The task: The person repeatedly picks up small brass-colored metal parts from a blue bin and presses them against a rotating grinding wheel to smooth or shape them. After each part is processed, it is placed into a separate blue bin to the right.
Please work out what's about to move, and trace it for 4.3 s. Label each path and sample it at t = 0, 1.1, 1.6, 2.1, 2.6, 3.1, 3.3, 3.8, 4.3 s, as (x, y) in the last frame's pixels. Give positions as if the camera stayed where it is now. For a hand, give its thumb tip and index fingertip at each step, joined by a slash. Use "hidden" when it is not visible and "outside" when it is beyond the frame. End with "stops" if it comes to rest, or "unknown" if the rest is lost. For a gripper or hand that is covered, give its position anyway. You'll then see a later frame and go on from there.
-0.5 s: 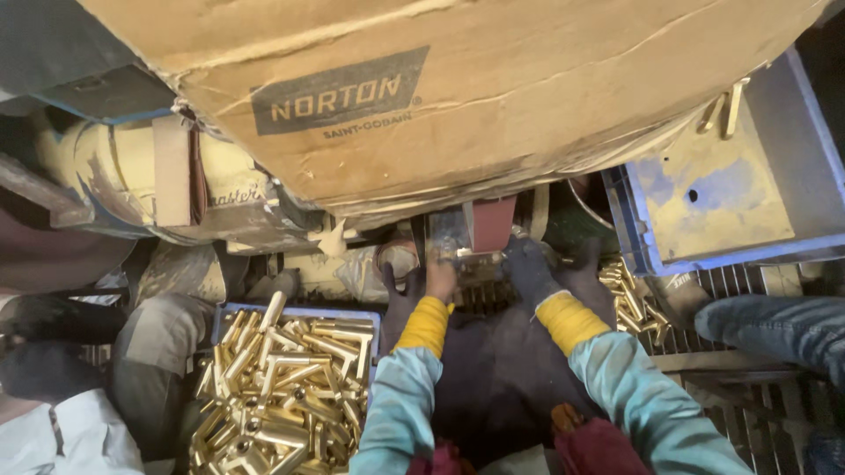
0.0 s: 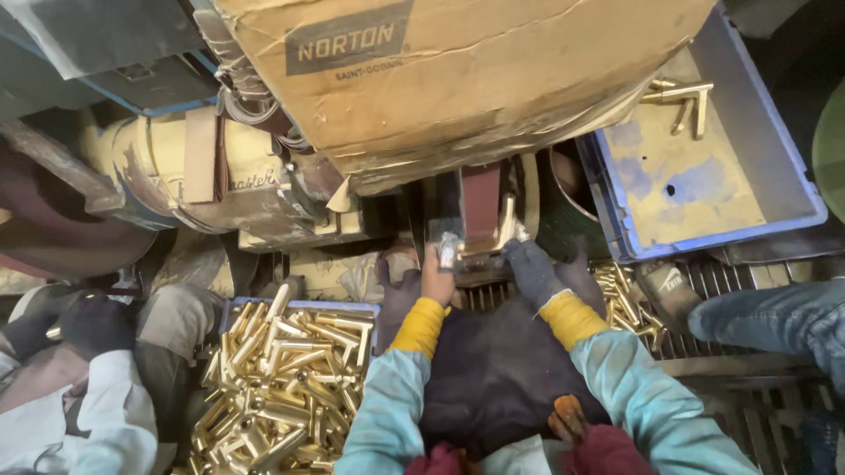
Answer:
brass lever handle: (491, 243) (475, 247) (501, 276) (495, 247) (499, 239) (508, 239) (511, 239) (507, 275) (390, 280)
left hand: (451, 245)/(449, 238) (450, 238)/(455, 230) (459, 287)/(452, 270) (477, 257)/(479, 246) (485, 236)/(490, 236) (491, 238)/(495, 235) (495, 237)/(497, 234) (482, 286)/(474, 262) (361, 294)/(370, 290)
right hand: (508, 242)/(501, 248) (504, 234)/(497, 240) (536, 286)/(531, 268) (516, 245)/(511, 248) (517, 233)/(510, 240) (527, 232)/(522, 234) (530, 230)/(522, 235) (515, 282)/(515, 260) (491, 281)/(487, 263)

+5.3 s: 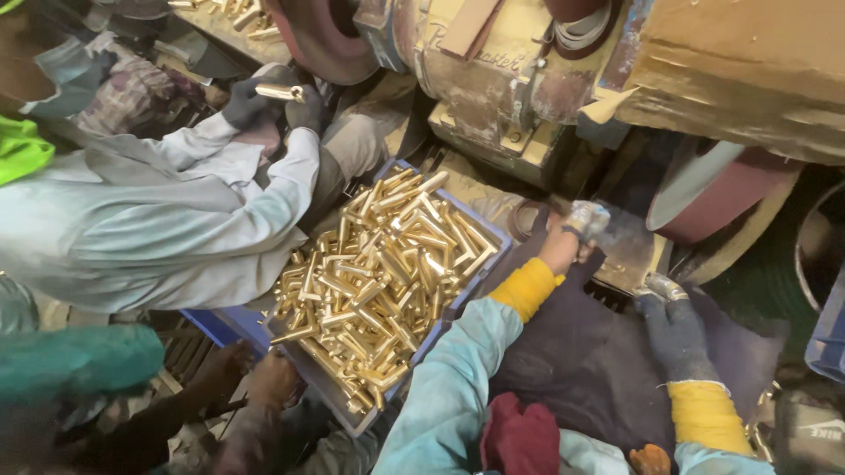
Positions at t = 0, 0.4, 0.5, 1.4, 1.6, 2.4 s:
brass lever handle: outside outside outside outside outside (805, 413)
left hand: (588, 217)/(599, 215) (586, 240)/(597, 246) (577, 240)/(589, 249) (564, 238)/(575, 243) (571, 235)/(584, 240) (666, 375)/(669, 335)
right hand: (645, 297)/(649, 281) (803, 295)/(810, 279) outside outside outside (756, 363)/(756, 345)

